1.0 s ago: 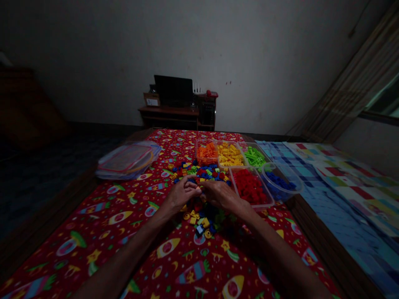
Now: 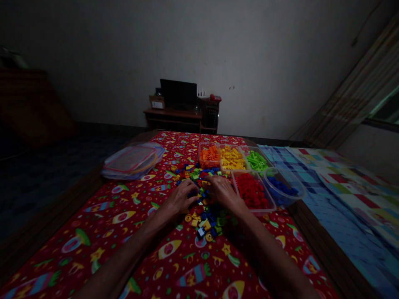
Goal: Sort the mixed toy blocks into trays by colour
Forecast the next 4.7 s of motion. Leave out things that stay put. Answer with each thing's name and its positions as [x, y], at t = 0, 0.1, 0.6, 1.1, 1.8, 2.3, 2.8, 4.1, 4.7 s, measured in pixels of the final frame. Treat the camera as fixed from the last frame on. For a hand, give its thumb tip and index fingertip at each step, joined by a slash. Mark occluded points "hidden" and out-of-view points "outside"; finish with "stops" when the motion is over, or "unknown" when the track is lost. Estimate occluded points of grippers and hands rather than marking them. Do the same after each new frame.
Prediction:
left hand: [199, 197]/[199, 195] [198, 199]/[198, 198] [195, 199]/[194, 198] [196, 184]/[194, 179] [197, 182]/[197, 183] [189, 184]/[191, 182] [194, 194]/[197, 191] [204, 201]/[208, 197] [200, 189]/[198, 185]
right hand: [209, 188]/[205, 185] [208, 190]/[202, 185] [209, 186]/[212, 185] [227, 159]/[226, 154] [215, 179]/[217, 184] [232, 164]/[233, 166] [204, 193]/[201, 191] [286, 167]/[284, 167] [210, 195]/[203, 188]

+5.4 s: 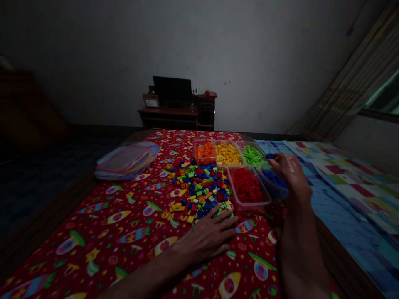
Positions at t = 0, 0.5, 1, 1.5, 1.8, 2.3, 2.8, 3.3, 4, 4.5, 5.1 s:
pile of mixed toy blocks: [201, 191] [203, 186] [201, 194] [204, 196] [199, 196] [202, 201] [202, 204] [202, 205] [204, 206] [199, 206] [199, 206]
left hand: [231, 248]/[239, 235] [213, 204]/[219, 200] [185, 160]/[188, 162] [192, 170]/[196, 171] [177, 160]/[180, 163] [202, 169]/[207, 172] [214, 171]/[213, 175] [215, 170]/[216, 169] [210, 182]/[215, 175] [190, 178]/[194, 174] [186, 180]/[191, 175]

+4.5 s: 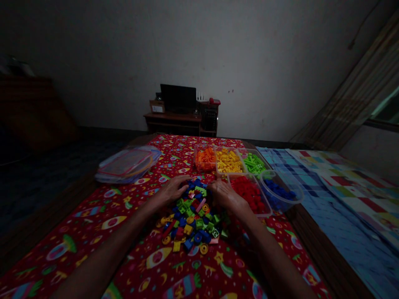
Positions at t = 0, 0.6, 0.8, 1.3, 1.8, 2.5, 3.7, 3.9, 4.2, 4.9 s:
pile of mixed toy blocks: [196, 215] [196, 214] [196, 214] [196, 214] [196, 214] [196, 214] [196, 214] [200, 217] [200, 214] [197, 225]
blue toy block: hidden [233, 169] [275, 165] hidden hidden hidden hidden hidden hidden hidden
blue toy block: hidden hidden hidden hidden hidden hidden [240, 171] [288, 170] hidden hidden
left hand: [189, 185]/[193, 180] [185, 186]/[190, 181] [186, 184]/[189, 180] [187, 186]/[191, 184] [180, 182]/[186, 179] [164, 218]/[169, 216] [188, 204]/[187, 205] [197, 228]/[203, 217] [200, 231]/[208, 222] [188, 207]/[188, 208]
right hand: [214, 194]/[209, 194] [236, 173]/[234, 171] [276, 168]/[276, 168] [241, 171]/[237, 172] [188, 195]/[188, 193] [195, 200]/[196, 201] [237, 177]/[233, 170] [280, 171]/[283, 163] [273, 175]/[276, 167] [213, 200]/[212, 202]

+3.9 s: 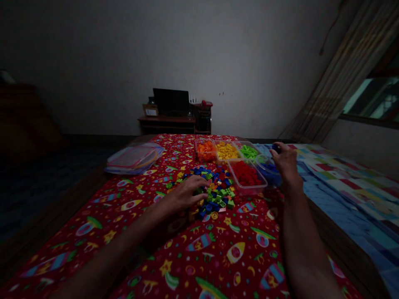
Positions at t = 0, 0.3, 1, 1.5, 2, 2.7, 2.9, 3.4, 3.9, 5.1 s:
left hand: [207, 195]/[211, 189] [209, 201]/[214, 195] [196, 185]/[195, 187] [200, 182]/[192, 172] [188, 177]/[191, 175] [192, 185]/[196, 185] [193, 184]/[194, 185] [197, 179]/[191, 172] [188, 181]/[189, 181] [181, 178]/[182, 175]
right hand: [269, 150]/[271, 144] [265, 154]/[266, 148] [217, 178]/[215, 181] [203, 179]/[201, 181] [241, 157]/[237, 158] [211, 176]/[209, 178] [207, 182]/[205, 183] [205, 184]/[200, 178] [225, 160]/[223, 160] [246, 151]/[242, 152]

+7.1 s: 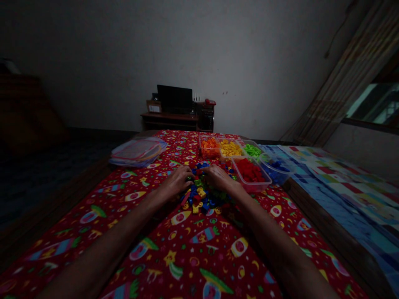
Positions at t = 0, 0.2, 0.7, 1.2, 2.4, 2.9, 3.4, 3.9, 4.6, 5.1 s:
left hand: [192, 181]/[195, 180] [190, 182]/[193, 182] [201, 173]/[198, 166] [202, 171]/[201, 172] [192, 186]/[197, 179] [203, 176]/[201, 172] [200, 171]/[196, 170] [203, 197]/[202, 194] [198, 180]/[198, 175] [203, 177]/[200, 167]
right hand: [206, 177]/[199, 174] [207, 177]/[204, 175] [208, 170]/[199, 167] [215, 165]/[210, 160] unknown

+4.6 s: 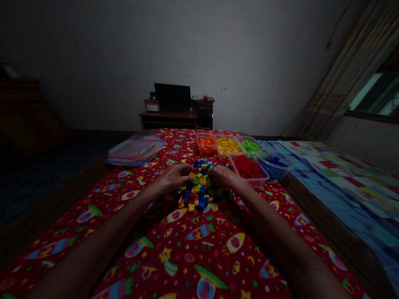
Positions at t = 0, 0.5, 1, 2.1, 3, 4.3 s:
right hand: [214, 177]/[212, 182] [198, 173]/[198, 170] [210, 165]/[211, 162] [211, 156]/[206, 157] [208, 173]/[211, 178] [226, 147]/[224, 149]

